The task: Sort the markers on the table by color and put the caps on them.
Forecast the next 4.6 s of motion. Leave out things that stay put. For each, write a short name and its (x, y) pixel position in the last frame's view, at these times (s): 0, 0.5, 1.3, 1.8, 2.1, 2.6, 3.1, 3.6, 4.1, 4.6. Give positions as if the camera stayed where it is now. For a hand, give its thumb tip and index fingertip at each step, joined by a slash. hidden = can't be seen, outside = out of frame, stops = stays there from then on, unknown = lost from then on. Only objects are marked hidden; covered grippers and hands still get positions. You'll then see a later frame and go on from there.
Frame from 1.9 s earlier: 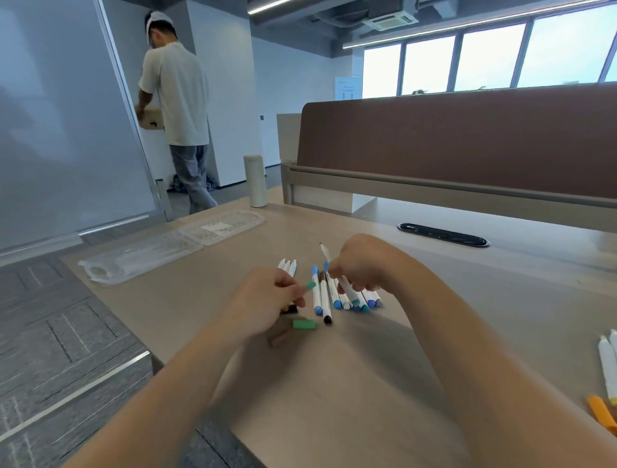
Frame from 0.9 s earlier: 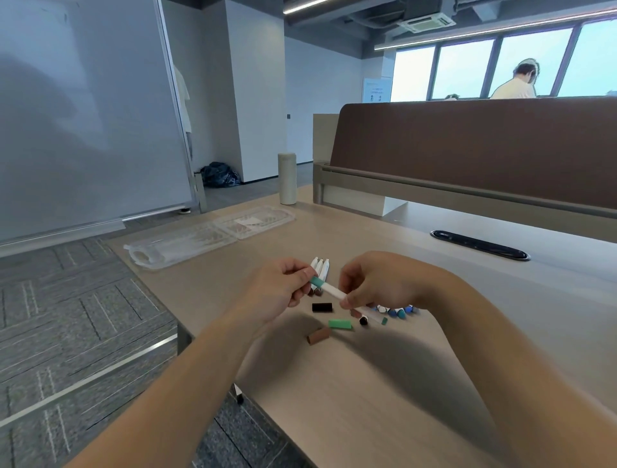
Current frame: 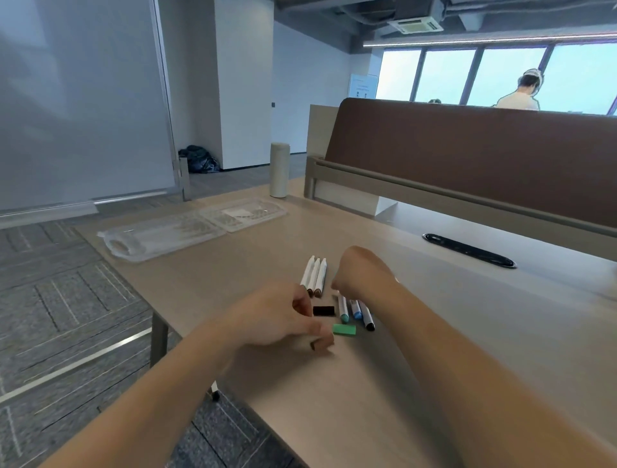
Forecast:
white marker with light brown end: (321, 277) (322, 284) (325, 298) (332, 299) (352, 300) (355, 281) (332, 294) (336, 295) stops
light brown marker cap: (320, 343) (310, 317) (295, 280) (304, 288) (312, 284) (337, 255) (323, 270) (327, 270) (331, 270) (336, 270)
white marker with dark brown end: (313, 277) (313, 277) (313, 277) (313, 277) (313, 277) (313, 277) (313, 277) (309, 285) (327, 270) (375, 286)
left hand: (330, 329)/(310, 320) (313, 322)/(303, 323) (289, 284)/(293, 282) (301, 284)/(303, 285) (306, 278)/(309, 284) (295, 262)/(300, 261) (292, 267)/(300, 271) (284, 271)/(291, 277) (289, 270)/(294, 276) (329, 304)/(334, 310)
right hand: (341, 282)/(347, 285) (321, 283)/(323, 284) (328, 306)/(330, 306) (328, 299)/(334, 309) (330, 293)/(338, 306) (344, 272)/(350, 281) (335, 278)/(340, 282) (318, 276)/(320, 278) (327, 270)/(331, 278) (378, 293)/(383, 300)

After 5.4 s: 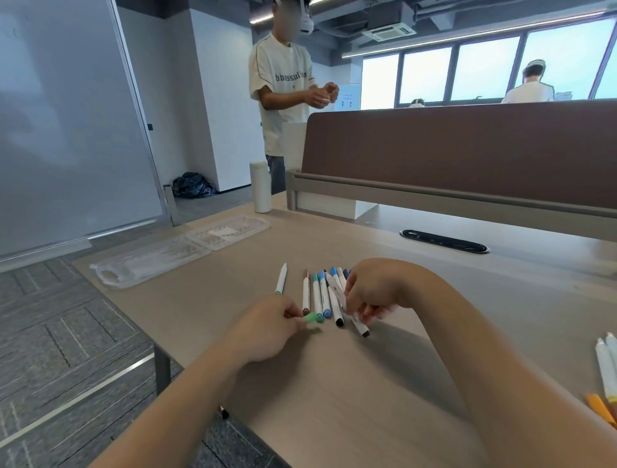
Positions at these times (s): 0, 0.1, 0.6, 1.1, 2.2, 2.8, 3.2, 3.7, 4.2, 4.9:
white marker with dark brown end: (347, 308) (349, 309) (353, 320) (355, 319) (347, 329) stops
dark brown marker cap: (328, 280) (328, 280) (328, 280) (328, 280) (328, 280) (327, 280) (316, 273) (275, 287) (277, 304) (280, 328)
white marker with black end: (335, 305) (335, 305) (335, 305) (335, 305) (335, 305) (332, 297) (331, 292) (306, 302) (318, 295) (333, 286)
green marker cap: (310, 317) (306, 314) (305, 312) (313, 328) (308, 333) stops
left hand: (306, 316)/(303, 320) (302, 316)/(300, 321) (297, 318)/(297, 316) (309, 326)/(305, 323) (272, 302)/(276, 300) (291, 291)/(303, 292) (286, 288)/(297, 289) (268, 275)/(272, 283) (278, 270)/(276, 279) (283, 314)/(276, 317)
right hand: (349, 312)/(351, 308) (355, 315)/(351, 308) (364, 326)/(357, 317) (356, 322)/(360, 317) (347, 334)/(358, 324) (335, 309)/(345, 301) (340, 304)/(347, 301) (310, 308)/(315, 310) (279, 276)/(279, 290) (316, 285)/(321, 294)

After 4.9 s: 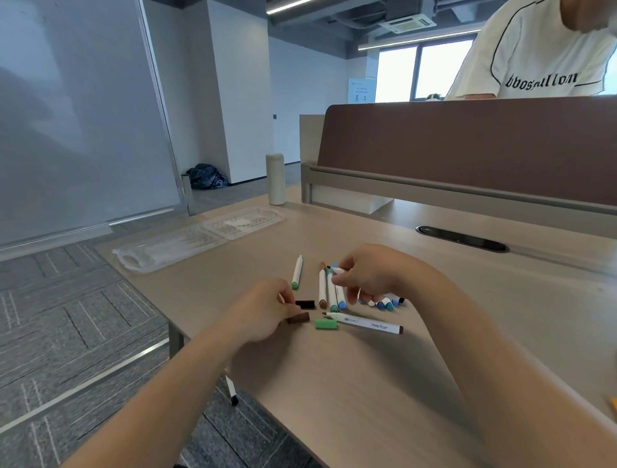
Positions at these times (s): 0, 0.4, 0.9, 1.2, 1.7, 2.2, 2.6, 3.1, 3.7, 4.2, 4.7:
white marker with dark brown end: (364, 322) (364, 322) (364, 322) (364, 322) (364, 322) (364, 322) (364, 322) (363, 322) (348, 311) (336, 298) (317, 278)
dark brown marker cap: (298, 317) (298, 318) (298, 318) (298, 318) (298, 318) (298, 318) (300, 318) (297, 294) (301, 300) (302, 287) (294, 259)
white marker with black end: (353, 278) (350, 286) (347, 292) (347, 288) (340, 282) (352, 274) (337, 293) (341, 297) stops
black marker cap: (305, 304) (308, 303) (313, 286) (310, 286) (315, 277) (338, 258) (339, 270) stops
left hand: (300, 305)/(294, 306) (302, 302)/(301, 301) (303, 291)/(306, 288) (301, 291)/(303, 287) (304, 272)/(307, 277) (296, 277)/(295, 283) (305, 312)/(298, 309) (298, 298)/(295, 299) (297, 304)/(296, 299) (297, 282)/(297, 285) (275, 258)/(276, 259)
right hand: (334, 276)/(339, 286) (338, 292)/(347, 300) (338, 299)/(353, 309) (340, 296)/(353, 304) (323, 284)/(326, 297) (352, 270)/(360, 277) (352, 273)/(357, 278) (355, 327)/(368, 315) (346, 315)/(349, 305) (329, 298)/(332, 306) (314, 278)/(324, 282)

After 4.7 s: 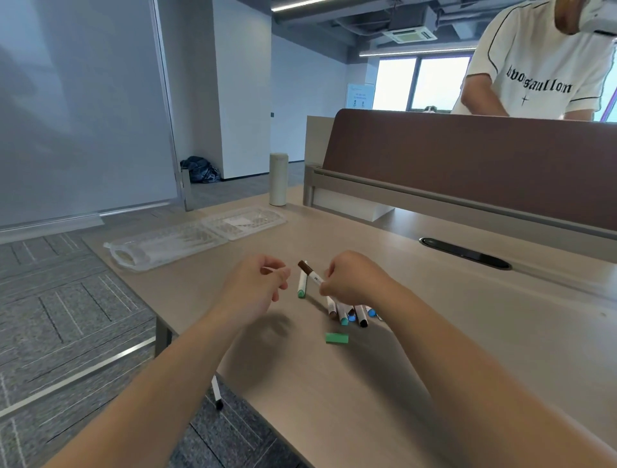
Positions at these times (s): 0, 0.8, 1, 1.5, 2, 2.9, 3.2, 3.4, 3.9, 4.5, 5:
dark brown marker cap: (305, 267) (313, 270) (315, 270) stops
white marker with green end: (302, 283) (300, 279) (305, 273) (353, 297) (366, 323) (363, 325) (359, 327) (357, 318) (360, 299) (354, 301) (354, 301)
green marker cap: (336, 338) (336, 338) (336, 338) (339, 340) (315, 303) (316, 308) (316, 310) (316, 297) (354, 276) (348, 278) (348, 278)
left hand: (285, 265)/(286, 266) (279, 276)/(283, 283) (292, 288)/(292, 291) (340, 345)/(335, 338) (310, 310)/(311, 304) (315, 313)/(313, 306) (312, 309)/(314, 309) (312, 294)/(318, 293) (327, 271)/(334, 275) (615, 344)/(612, 360) outside
right hand: (324, 288)/(335, 293) (304, 281)/(307, 281) (306, 272)/(314, 276) (354, 300)/(363, 305) (368, 331)/(359, 320) (368, 331)/(360, 320) (350, 331)/(352, 328) (349, 322)/(357, 323) (352, 287)/(369, 291) (578, 332)/(612, 356) outside

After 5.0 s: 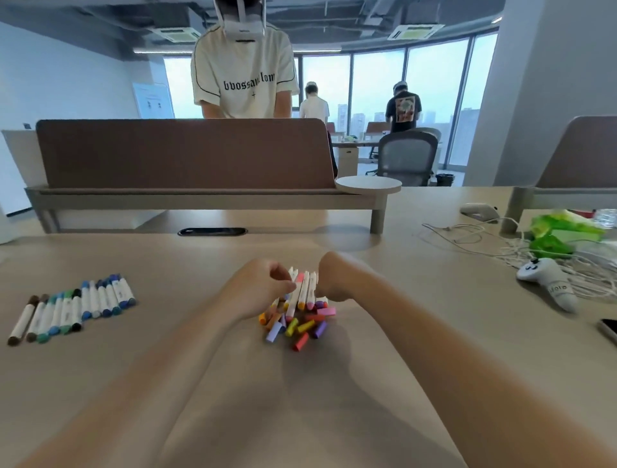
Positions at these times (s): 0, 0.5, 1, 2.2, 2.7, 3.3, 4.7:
white marker with pink end: (311, 292) (311, 292) (309, 295) (335, 278) (343, 281) (334, 289) (354, 289)
pink marker cap: (327, 311) (327, 311) (327, 311) (327, 311) (316, 291) (305, 269) (343, 268)
left hand: (294, 280)/(291, 283) (297, 283)/(299, 280) (295, 288)/(299, 294) (329, 301)/(322, 311) (333, 296)/(325, 309) (306, 267)/(306, 268) (318, 259)/(324, 260)
right hand: (319, 282)/(322, 283) (314, 281)/(322, 281) (306, 287)/(318, 288) (339, 278)/(342, 286) (344, 283)/(347, 290) (331, 291)/(329, 289) (352, 287)/(359, 292)

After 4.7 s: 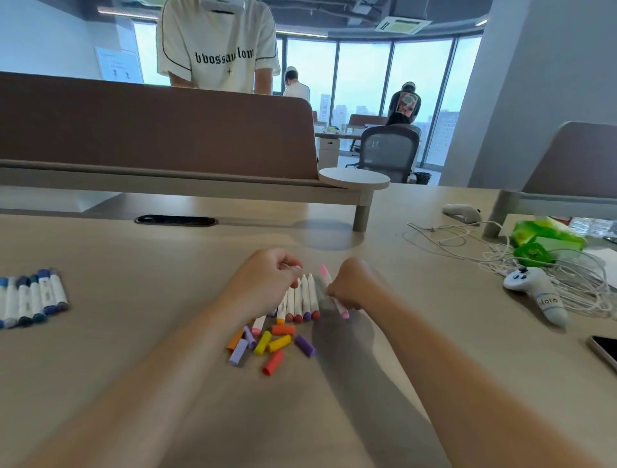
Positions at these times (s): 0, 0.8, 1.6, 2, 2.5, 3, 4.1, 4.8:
white marker with pink end: (336, 297) (338, 313) stops
white marker with coral red end: (313, 296) (309, 288) (299, 300) (300, 301) (287, 321) (284, 313) (316, 307) (316, 307)
coral red marker cap: (273, 363) (273, 363) (265, 363) (268, 275) (265, 268) (272, 271) hidden (306, 280)
white marker with purple end: (306, 297) (306, 297) (306, 297) (306, 297) hidden hidden (302, 308) (315, 280)
left hand: (298, 262)/(304, 263) (283, 312)/(286, 315) (274, 355)/(260, 355) (265, 270)/(271, 278) (255, 263)/(258, 260) (262, 261)/(267, 260) (271, 264)/(282, 265) (300, 306)/(302, 304)
right hand: (334, 292)/(342, 300) (309, 289)/(316, 297) (302, 303)/(305, 312) (291, 290)/(295, 301) (278, 311)/(283, 320) (273, 294)/(278, 310) (311, 287)/(316, 289) (310, 277)/(320, 284)

